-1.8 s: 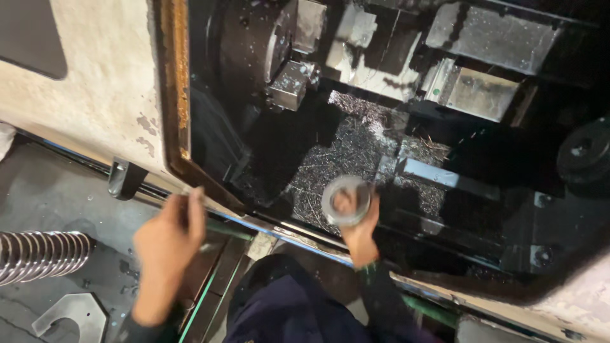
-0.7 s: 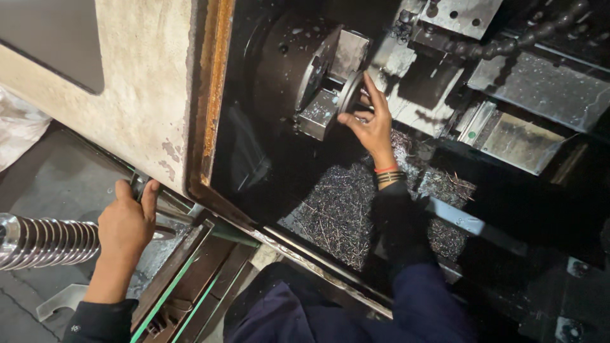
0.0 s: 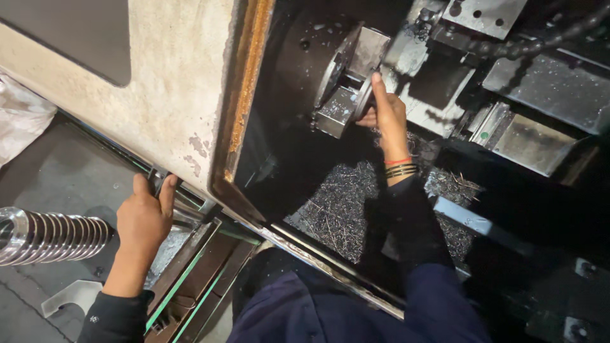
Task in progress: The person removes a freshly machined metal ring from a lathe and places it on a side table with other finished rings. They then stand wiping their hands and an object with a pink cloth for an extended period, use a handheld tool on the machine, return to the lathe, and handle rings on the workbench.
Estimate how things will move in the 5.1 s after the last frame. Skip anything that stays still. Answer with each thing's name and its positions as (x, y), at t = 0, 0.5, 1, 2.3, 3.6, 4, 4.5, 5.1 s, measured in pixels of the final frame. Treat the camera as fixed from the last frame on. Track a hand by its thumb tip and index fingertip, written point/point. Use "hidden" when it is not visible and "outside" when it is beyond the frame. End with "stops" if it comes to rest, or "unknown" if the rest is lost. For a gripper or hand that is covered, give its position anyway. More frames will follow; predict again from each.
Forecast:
dull grey metal ring: (365, 95) (369, 98) (378, 96) hidden hidden hidden hidden hidden
shiny machined metal ring: hidden hidden hidden (352, 327) (237, 270) (62, 227) (15, 201) (17, 203)
cream sliding lathe door with window: (143, 95) (144, 100) (166, 107) (351, 167) (323, 168) stops
left hand: (171, 182)/(144, 191) (172, 185)/(146, 194) (181, 188)/(170, 188) (386, 287)/(373, 273) (278, 264)/(270, 256) (77, 225)/(72, 216) (57, 206)/(29, 194) (63, 218)/(32, 204)
right hand: (377, 81)/(366, 104) (384, 78)/(364, 103) (393, 79)/(381, 105) unknown

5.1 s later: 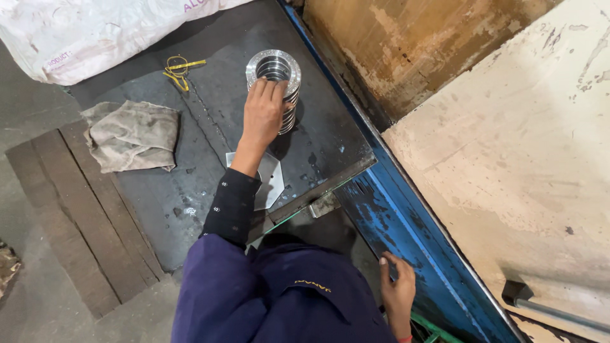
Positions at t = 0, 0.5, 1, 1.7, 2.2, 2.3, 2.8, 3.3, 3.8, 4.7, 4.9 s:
left hand: (293, 105)/(286, 81) (290, 105)/(286, 82) (279, 111)/(279, 86) (378, 244)/(391, 232) (406, 298)/(417, 293) (410, 306)/(422, 304) (440, 338)/(465, 337) (460, 332)/(473, 329) outside outside outside
right hand: (383, 259)/(386, 256) (376, 259)/(379, 254) (371, 264)/(375, 261) outside outside outside outside outside outside outside outside

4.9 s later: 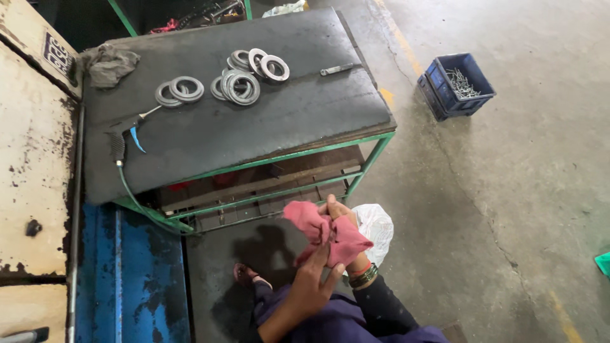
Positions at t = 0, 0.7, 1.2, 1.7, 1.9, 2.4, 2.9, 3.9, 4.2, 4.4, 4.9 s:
pink cloth: (329, 232) (328, 278) (328, 309) (297, 324) (297, 326) (299, 337) (313, 305) (331, 303) (347, 320) (347, 322) (340, 313)
left hand: (339, 266)/(328, 238) (324, 277)/(313, 253) (317, 294)/(327, 285) (294, 300)/(294, 269) (273, 295)/(287, 269) (286, 297)/(292, 270) (322, 289)/(318, 276) (316, 282)/(322, 262) (352, 296)/(343, 264) (345, 298)/(348, 282) (340, 296)/(338, 284)
right hand: (332, 194)/(320, 210) (336, 248)/(332, 243) (328, 292)/(324, 279) outside/(301, 312) outside/(298, 325) outside (307, 305)/(317, 306) (338, 299)/(333, 288) (358, 300)/(341, 284) (360, 306)/(340, 287) (348, 308)/(335, 291)

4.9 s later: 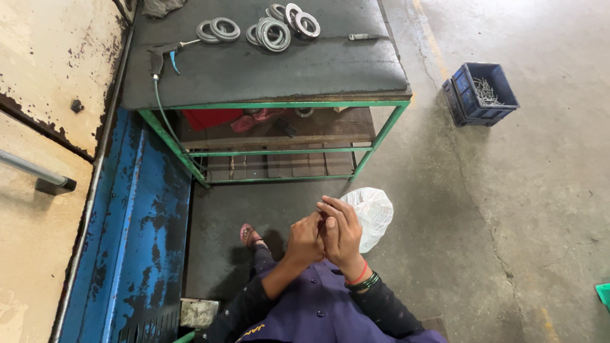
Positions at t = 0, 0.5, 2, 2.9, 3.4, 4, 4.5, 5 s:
pink cloth: (323, 229) (327, 250) (330, 256) (337, 255) (334, 254) (328, 251) (333, 253) (324, 252)
left hand: (327, 223)/(327, 213) (336, 219)/(347, 225) (339, 237)/(341, 241) (342, 248)/(343, 239) (337, 245)/(338, 234) (335, 243)/(331, 233) (341, 248)/(337, 237) (334, 242)/(333, 239)
right hand: (332, 217)/(323, 204) (353, 207)/(338, 199) (346, 207)/(336, 205) (351, 206)/(344, 204) (343, 210)/(340, 206) (322, 221)/(322, 214) stops

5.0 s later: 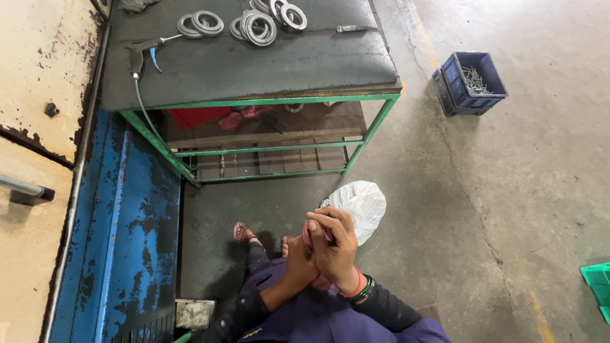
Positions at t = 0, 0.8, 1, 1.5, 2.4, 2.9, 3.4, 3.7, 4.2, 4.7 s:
left hand: (326, 240)/(326, 237) (326, 243)/(327, 242) (325, 240)/(328, 239) (331, 248)/(332, 243) (329, 244)/(328, 240) (331, 248)/(329, 240) (334, 250)/(333, 238) (340, 247)/(331, 232) (328, 240)/(327, 235) (333, 241)/(330, 232)
right hand: (314, 223)/(314, 215) (313, 226)/(314, 222) (312, 226)/(315, 224) (318, 231)/(319, 228) (329, 217)/(329, 214) (335, 211)/(333, 205) (331, 211)/(329, 204) (336, 216)/(331, 212) (332, 219)/(325, 217) (338, 214)/(329, 214)

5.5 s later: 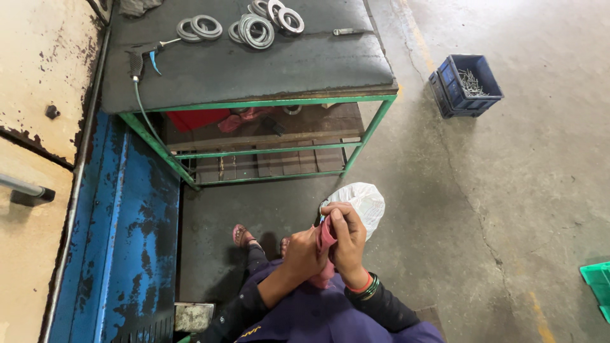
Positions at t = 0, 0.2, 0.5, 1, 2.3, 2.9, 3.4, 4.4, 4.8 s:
right hand: (337, 212)/(326, 212) (341, 208)/(329, 209) (344, 206)/(331, 206) (343, 205)/(332, 205) (345, 202)/(331, 202) (330, 229)/(317, 224) (344, 214)/(329, 215) (334, 213)/(323, 215) (346, 204)/(332, 206)

